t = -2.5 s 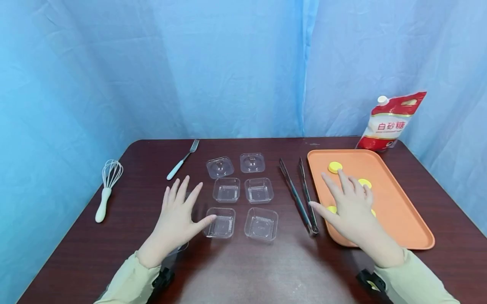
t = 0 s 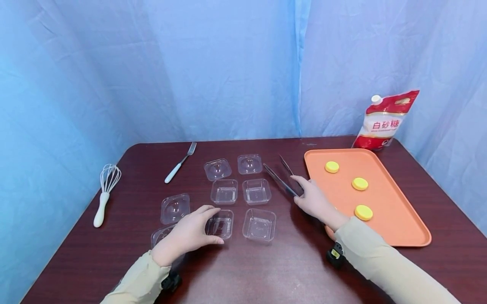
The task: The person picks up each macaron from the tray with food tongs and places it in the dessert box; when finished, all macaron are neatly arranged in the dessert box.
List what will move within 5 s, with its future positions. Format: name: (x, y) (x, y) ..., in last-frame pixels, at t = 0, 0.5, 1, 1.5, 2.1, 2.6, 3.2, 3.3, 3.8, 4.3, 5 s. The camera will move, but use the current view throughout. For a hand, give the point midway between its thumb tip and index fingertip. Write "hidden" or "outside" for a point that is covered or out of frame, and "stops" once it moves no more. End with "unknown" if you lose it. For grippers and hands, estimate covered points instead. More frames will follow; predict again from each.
metal food tongs: (295, 189) (297, 180) (325, 179) (364, 186) (396, 199) (402, 214) (403, 219) (403, 219) (403, 219) (404, 219) (394, 211)
yellow macaron: (364, 212) (364, 212) (364, 212) (364, 212) (364, 212) (364, 212) (364, 212) (364, 212) (363, 214) (362, 212) (352, 201)
right hand: (297, 185) (305, 181) (327, 185) (368, 192) (403, 205) (410, 219) (411, 223) (412, 223) (412, 225) (412, 224) (403, 215)

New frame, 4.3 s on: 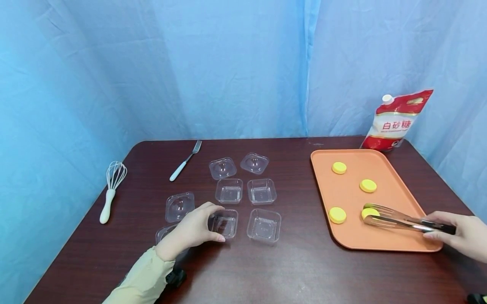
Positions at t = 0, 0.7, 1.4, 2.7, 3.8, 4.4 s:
metal food tongs: (414, 224) (404, 215) (368, 203) (282, 207) (262, 212) (259, 211)
yellow macaron: (371, 215) (360, 204) (319, 199) (242, 214) (226, 219) (223, 220)
right hand: (423, 229) (413, 219) (371, 208) (288, 208) (269, 212) (265, 211)

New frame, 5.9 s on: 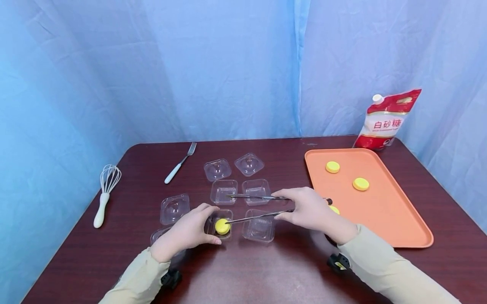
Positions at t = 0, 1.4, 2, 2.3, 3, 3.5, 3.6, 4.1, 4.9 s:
metal food tongs: (274, 206) (368, 209) (384, 219) stops
left hand: (225, 224) (227, 215) (239, 208) (246, 208) (262, 220) (264, 225) stops
right hand: (276, 206) (368, 210) (384, 221) (384, 221) (385, 222) (384, 223) (383, 223) (384, 222) (384, 218)

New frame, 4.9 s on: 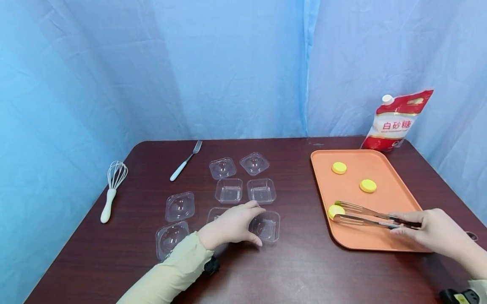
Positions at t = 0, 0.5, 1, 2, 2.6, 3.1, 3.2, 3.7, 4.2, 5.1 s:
metal food tongs: (389, 221) (387, 218) (377, 215) (344, 213) (331, 216) (322, 218) (320, 218) (316, 218) stops
yellow macaron: (336, 212) (334, 208) (323, 206) (292, 210) (280, 216) (272, 220) (271, 221) (267, 222) (266, 221) (265, 226)
right hand: (392, 221) (391, 218) (379, 216) (346, 214) (332, 216) (323, 218) (321, 219) (317, 218) stops

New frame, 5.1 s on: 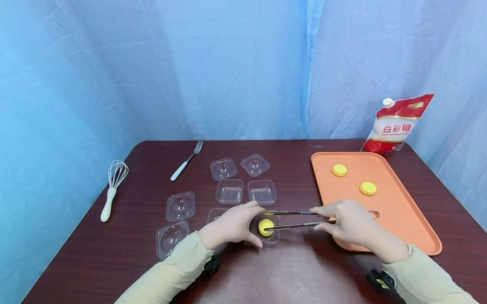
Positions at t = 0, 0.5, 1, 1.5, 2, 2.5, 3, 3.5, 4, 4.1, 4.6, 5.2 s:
metal food tongs: (314, 219) (316, 217) (320, 218) (339, 212) (381, 198) (403, 200) (406, 203) stops
left hand: (268, 228) (268, 229) (268, 228) (268, 228) (268, 228) (269, 227) (267, 222) (251, 202) (235, 186) (233, 186) (233, 185) (234, 189)
right hand: (315, 217) (317, 217) (321, 218) (339, 212) (385, 201) (407, 204) (413, 205) (414, 206) stops

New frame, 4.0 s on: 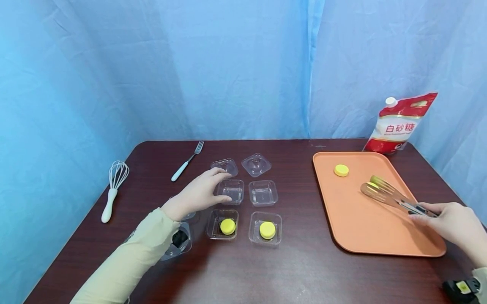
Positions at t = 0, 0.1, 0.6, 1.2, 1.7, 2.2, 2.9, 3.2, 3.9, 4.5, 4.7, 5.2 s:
metal food tongs: (409, 205) (409, 205) (409, 206) (409, 206) (409, 205) (405, 202) (375, 195) (357, 193) (315, 192) (290, 192) (285, 192) (275, 192)
yellow macaron: (372, 187) (372, 187) (373, 186) (372, 186) (372, 187) (367, 183) (335, 179) (316, 178) (275, 184) (252, 186) (247, 188) (238, 190)
right hand: (416, 209) (415, 209) (417, 210) (417, 210) (417, 210) (411, 206) (379, 198) (359, 196) (316, 193) (291, 192) (285, 192) (275, 193)

